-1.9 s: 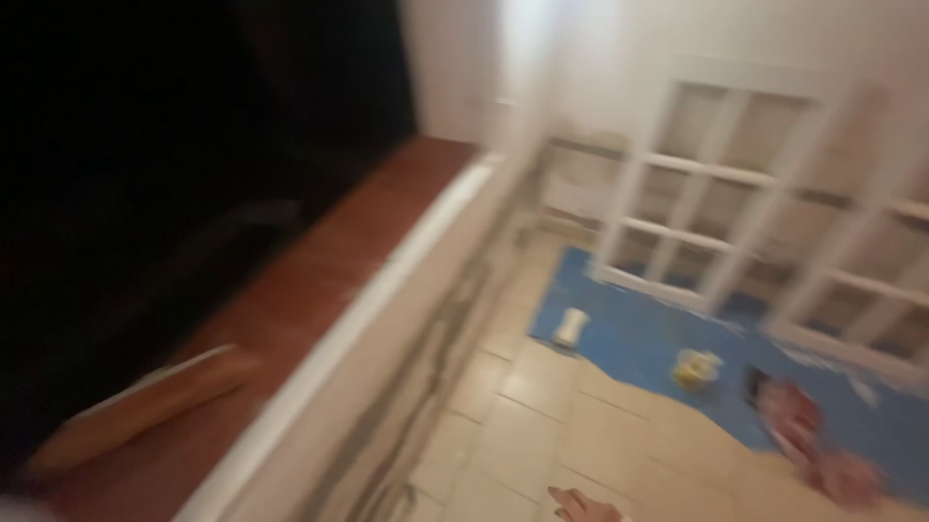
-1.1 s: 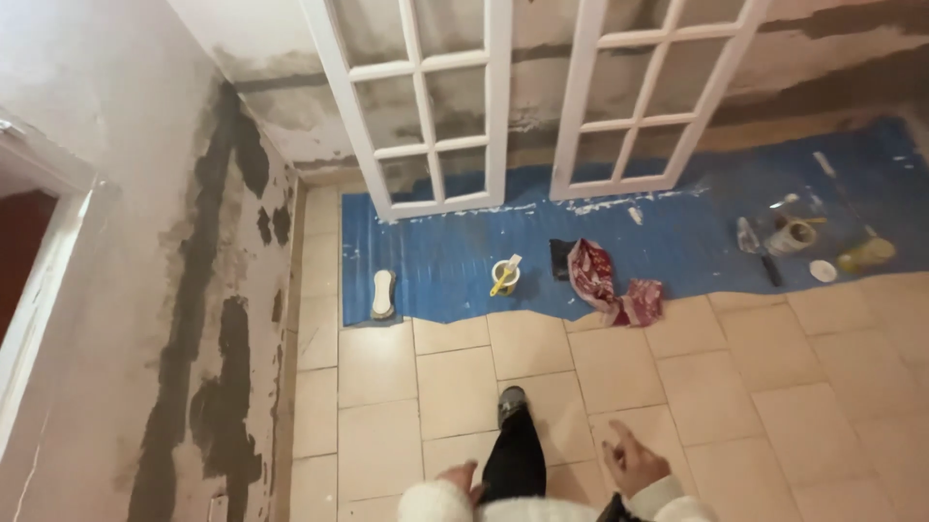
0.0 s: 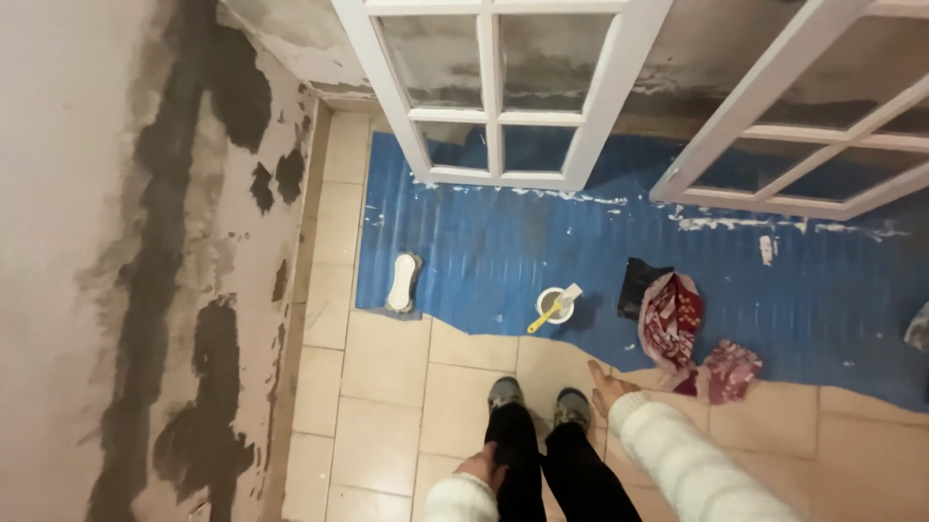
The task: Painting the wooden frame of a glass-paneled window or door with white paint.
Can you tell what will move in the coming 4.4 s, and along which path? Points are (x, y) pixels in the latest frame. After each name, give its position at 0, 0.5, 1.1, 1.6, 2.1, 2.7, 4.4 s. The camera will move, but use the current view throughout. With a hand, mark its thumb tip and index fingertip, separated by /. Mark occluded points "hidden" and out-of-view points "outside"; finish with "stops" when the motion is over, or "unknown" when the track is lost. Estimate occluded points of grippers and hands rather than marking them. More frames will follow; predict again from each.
white paint can with yellow label: (555, 306) (555, 306) (555, 306) (564, 308) (551, 282) (495, 260) (521, 250)
yellow-handled paintbrush with white bristles: (553, 309) (553, 309) (552, 303) (605, 275) (653, 276) (645, 257) hidden
left hand: (508, 468)/(495, 438) (496, 341)/(486, 312) (519, 338)/(522, 302) (546, 296)/(562, 301) (533, 270)/(543, 263) (492, 274)/(454, 242) (536, 245)/(502, 230)
right hand: (594, 396)/(588, 360) (555, 348)/(539, 329) (545, 329)/(541, 322) (631, 284)/(634, 281) (688, 283)/(690, 278) (674, 248)/(674, 247) unknown

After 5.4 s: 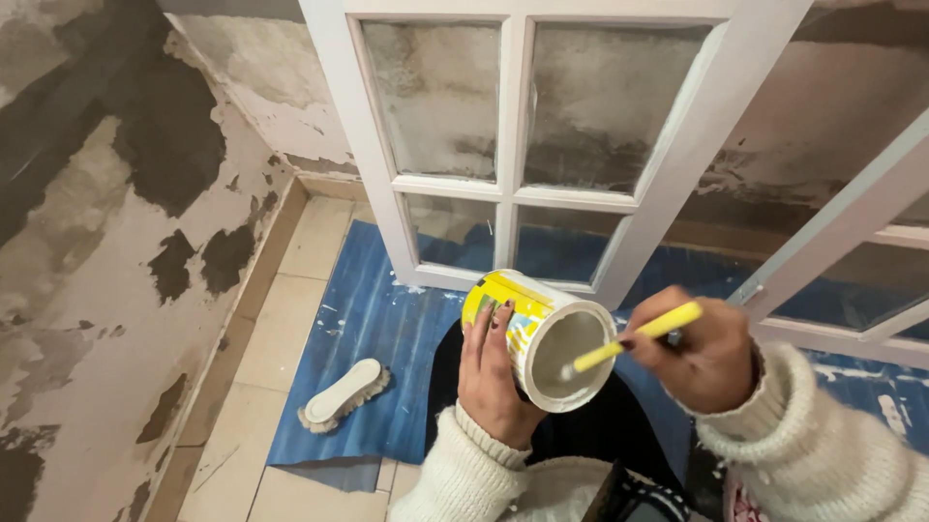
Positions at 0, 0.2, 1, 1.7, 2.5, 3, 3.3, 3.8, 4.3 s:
white paint can with yellow label: (540, 341) (545, 343) (563, 345) (573, 341) (570, 342) (576, 345) (581, 343) (580, 335) (582, 332)
yellow-handled paintbrush with white bristles: (624, 344) (619, 332) (617, 353) (647, 326) (632, 347) (668, 327) (679, 316) (674, 322) (701, 320)
left hand: (568, 364)/(501, 315) (570, 365)/(498, 315) (589, 371)/(518, 312) (592, 369)/(521, 310) (594, 367)/(523, 307) (594, 373)/(518, 305) (601, 377)/(518, 303) stops
right hand: (623, 345)/(633, 336) (624, 334)/(637, 324) (616, 355)/(629, 342) (645, 328)/(640, 320) (613, 362)/(623, 339) (684, 314)/(689, 315) (739, 286)/(726, 292) (735, 296)/(721, 305) (768, 299)/(751, 306)

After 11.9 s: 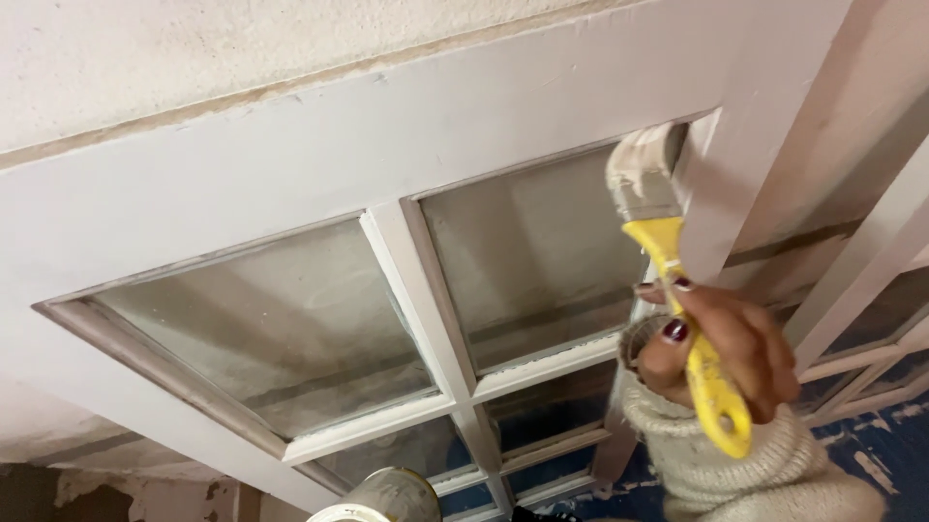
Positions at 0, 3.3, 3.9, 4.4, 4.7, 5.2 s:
yellow-handled paintbrush with white bristles: (674, 283) (803, 278) (815, 325) (836, 466) outside outside
right hand: (679, 316)/(697, 285) (826, 325)/(817, 309) (436, 399)/(456, 364) outside outside outside

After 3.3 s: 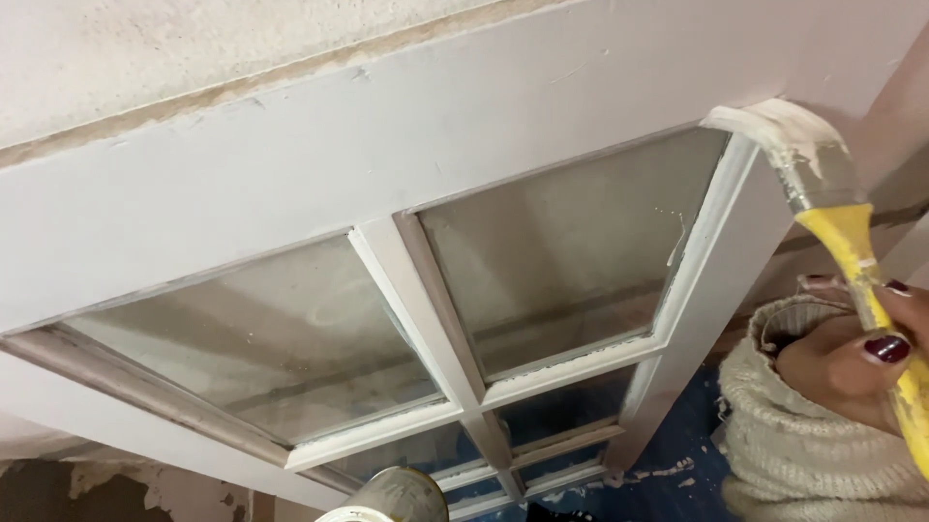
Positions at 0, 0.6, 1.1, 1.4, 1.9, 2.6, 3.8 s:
yellow-handled paintbrush with white bristles: (853, 261) (884, 315) (888, 468) outside outside outside hidden
right hand: (878, 312)/(868, 295) (451, 386)/(472, 350) outside outside outside outside unknown

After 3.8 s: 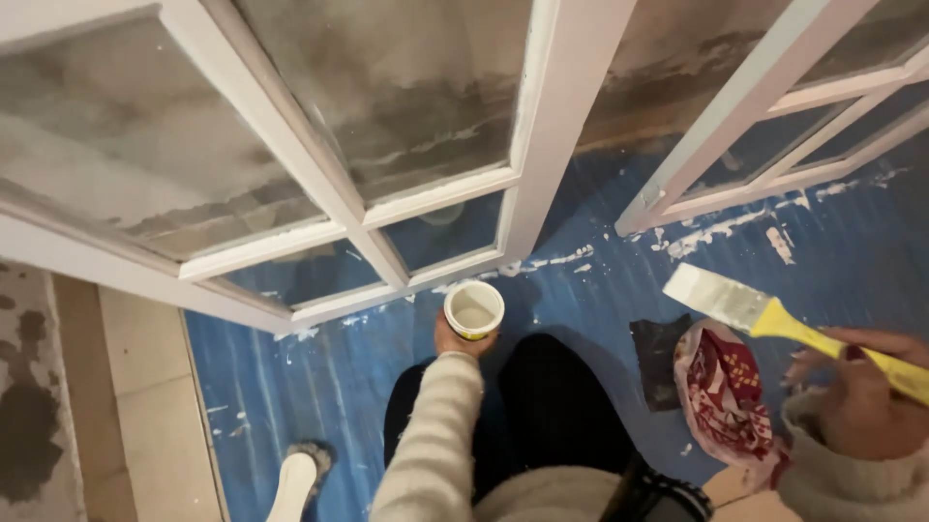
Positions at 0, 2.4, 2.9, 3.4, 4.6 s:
white paint can with yellow label: (473, 310) (467, 378) stops
left hand: (447, 301)/(461, 290) (330, 436)/(272, 437) unknown

